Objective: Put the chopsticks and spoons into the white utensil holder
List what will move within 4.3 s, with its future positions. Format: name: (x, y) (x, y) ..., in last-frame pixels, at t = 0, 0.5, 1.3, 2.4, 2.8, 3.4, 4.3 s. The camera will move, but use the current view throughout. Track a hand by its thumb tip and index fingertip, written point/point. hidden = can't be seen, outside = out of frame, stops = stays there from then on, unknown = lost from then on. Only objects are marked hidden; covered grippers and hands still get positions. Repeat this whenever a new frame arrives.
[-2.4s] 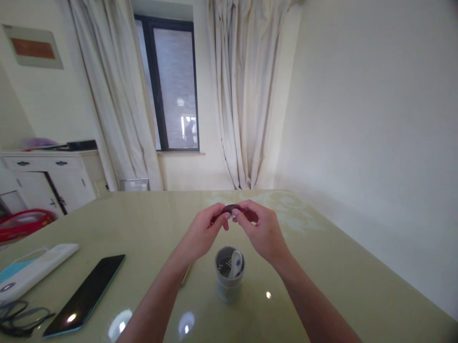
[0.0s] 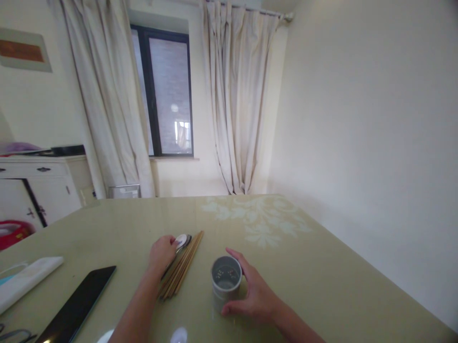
white utensil holder: (227, 284) (228, 280) (238, 275) (234, 288) (231, 291) (232, 290) (234, 295)
white ceramic spoon: (180, 242) (177, 303) stops
wooden chopstick: hidden hidden hidden (201, 275) (239, 280) (248, 278) (248, 278)
left hand: (174, 241)/(175, 245) (197, 245)/(197, 235) (206, 267)/(210, 251) (187, 238)/(186, 233) (223, 251)/(223, 245) (202, 273)/(203, 275) (234, 291)/(247, 282)
right hand: (223, 319)/(227, 250) (218, 303)/(223, 257) (224, 281)/(235, 251) (224, 304)/(227, 267) (221, 310)/(224, 270) (223, 312)/(226, 267) (253, 286)/(242, 275)

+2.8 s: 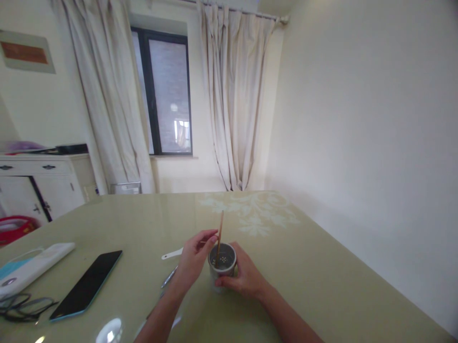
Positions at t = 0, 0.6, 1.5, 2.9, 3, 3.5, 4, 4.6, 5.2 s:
wooden chopstick: hidden hidden (244, 253) (223, 239) stops
wooden chopstick: hidden hidden hidden hidden hidden (232, 245) (255, 234) (238, 234) (227, 236)
left hand: (217, 236)/(217, 232) (199, 259)/(200, 261) (225, 267)/(236, 260) (197, 258)/(197, 262) (198, 256)/(198, 261) (221, 264)/(228, 256) (199, 248)/(200, 252) (197, 259)/(197, 264) (201, 240)/(204, 233)
right hand: (214, 284)/(217, 253) (216, 285)/(219, 251) (240, 262)/(232, 254) (235, 237)/(229, 244) (234, 237)/(229, 246) (234, 253)/(227, 249) (262, 229)/(255, 231) (238, 237)/(234, 243) (239, 237)/(233, 236)

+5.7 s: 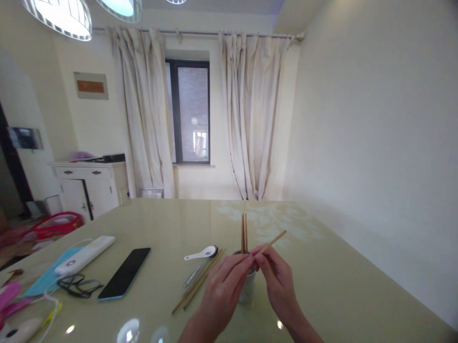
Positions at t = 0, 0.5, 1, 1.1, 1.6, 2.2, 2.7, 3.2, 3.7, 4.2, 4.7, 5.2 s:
wooden chopstick: (262, 250) (269, 235) (254, 242) (251, 241) (252, 235) (252, 235) hidden hidden hidden hidden hidden hidden
wooden chopstick: hidden hidden hidden hidden (255, 258) (267, 241) (248, 243) (248, 241) hidden hidden hidden hidden
wooden chopstick: hidden hidden hidden hidden (196, 285) (215, 262) (207, 252) (224, 226) (236, 238) (238, 237) hidden hidden
left hand: (245, 271)/(254, 259) (207, 273)/(209, 273) (205, 276)/(208, 281) (206, 276)/(209, 280) (242, 272)/(246, 263) (206, 269)/(207, 272) (208, 242)/(206, 240) (225, 216)/(223, 217) (240, 239)/(236, 243) (242, 243)/(241, 252) (247, 246)/(244, 243) (249, 244)/(247, 251)
right hand: (258, 253)/(251, 254) (272, 227)/(266, 226) (252, 238)/(248, 236) (253, 240)/(247, 238) (253, 263)/(245, 260) (270, 235)/(265, 235) (251, 246)/(247, 247) (244, 247)/(241, 253) stops

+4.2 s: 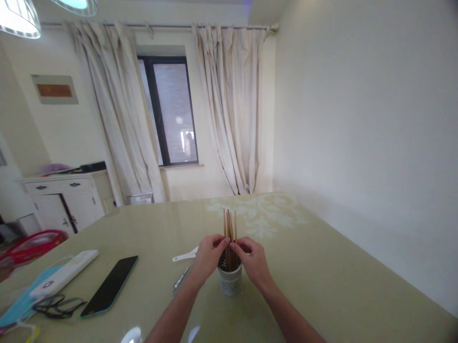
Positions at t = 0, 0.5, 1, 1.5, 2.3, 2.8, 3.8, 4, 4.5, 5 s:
small metal spoon: (181, 263) (181, 263) (181, 263) (181, 263) (181, 263) (181, 263) (181, 263) (181, 263) (181, 263) (199, 230)
large metal spoon: (202, 253) (202, 253) (202, 253) (202, 253) (202, 253) (202, 253) (210, 245) (207, 240) (224, 238) (227, 248)
white ceramic spoon: (186, 255) (186, 255) (186, 255) (197, 252) (195, 250) (188, 249) (181, 254) stops
left hand: (229, 238)/(230, 247) (233, 241)/(232, 238) (235, 239)/(235, 246) (189, 251)/(191, 249) (191, 250)/(194, 251) (185, 250)/(187, 248) (207, 249)/(209, 248) (202, 248)/(204, 247) (196, 262)/(197, 267) (197, 247)/(199, 251)
right hand: (231, 242)/(231, 247) (232, 242)/(232, 249) (232, 243)/(230, 250) (231, 245)/(232, 253) (235, 244)/(235, 250) (236, 244)/(236, 250) (220, 238)/(215, 228) (210, 229)/(207, 232) (224, 221)/(222, 226) (220, 225)/(216, 222)

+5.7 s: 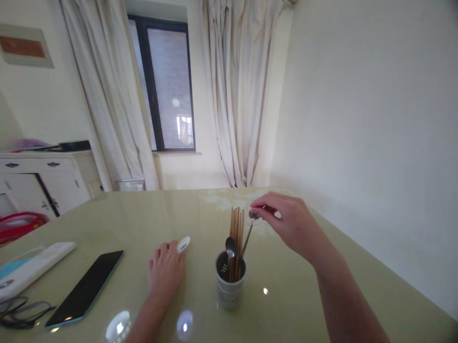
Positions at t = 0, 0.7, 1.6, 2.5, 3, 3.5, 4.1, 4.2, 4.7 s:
white utensil holder: (230, 280) (230, 280) (230, 280) (233, 273) (234, 269) stops
white ceramic spoon: (182, 246) (187, 236) (244, 240) (241, 263) stops
left hand: (180, 249)/(177, 246) (188, 239)/(184, 238) (227, 268)/(218, 240) (246, 289)/(240, 252) (245, 286)/(240, 251) (244, 285)/(239, 251) stops
right hand: (254, 208)/(251, 211) (238, 221)/(239, 229) (248, 224)/(246, 229) (247, 262)/(242, 241) (227, 275)/(233, 252) stops

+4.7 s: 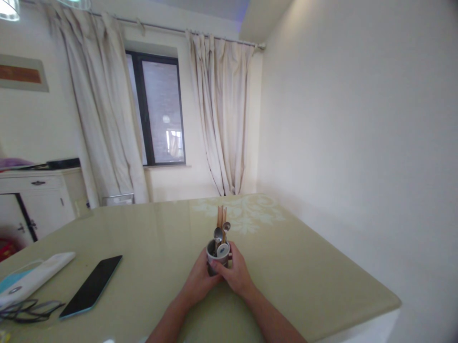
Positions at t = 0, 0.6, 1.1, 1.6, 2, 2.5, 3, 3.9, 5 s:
white utensil holder: (218, 258) (218, 258) (237, 243) (252, 232) (252, 233) (252, 233) (239, 237) (212, 255) (216, 249)
bundle of wooden chopsticks: (222, 224) (222, 224) (222, 224) (222, 224) (222, 224) (222, 224) (222, 224) (216, 218) (184, 216)
left hand: (226, 270)/(221, 245) (225, 271)/(219, 244) (223, 272)/(212, 243) (220, 254)/(216, 259) (218, 262)/(220, 257) (223, 262)/(217, 278) (213, 246)/(208, 259) (221, 211)/(221, 212) (183, 200)/(180, 201)
right hand: (212, 261)/(218, 247) (210, 267)/(220, 240) (230, 244)/(239, 234) (246, 231)/(266, 218) (196, 275)/(196, 252) (250, 222)/(257, 211) (232, 236)/(239, 227) (202, 267)/(212, 244) (206, 259)/(215, 240)

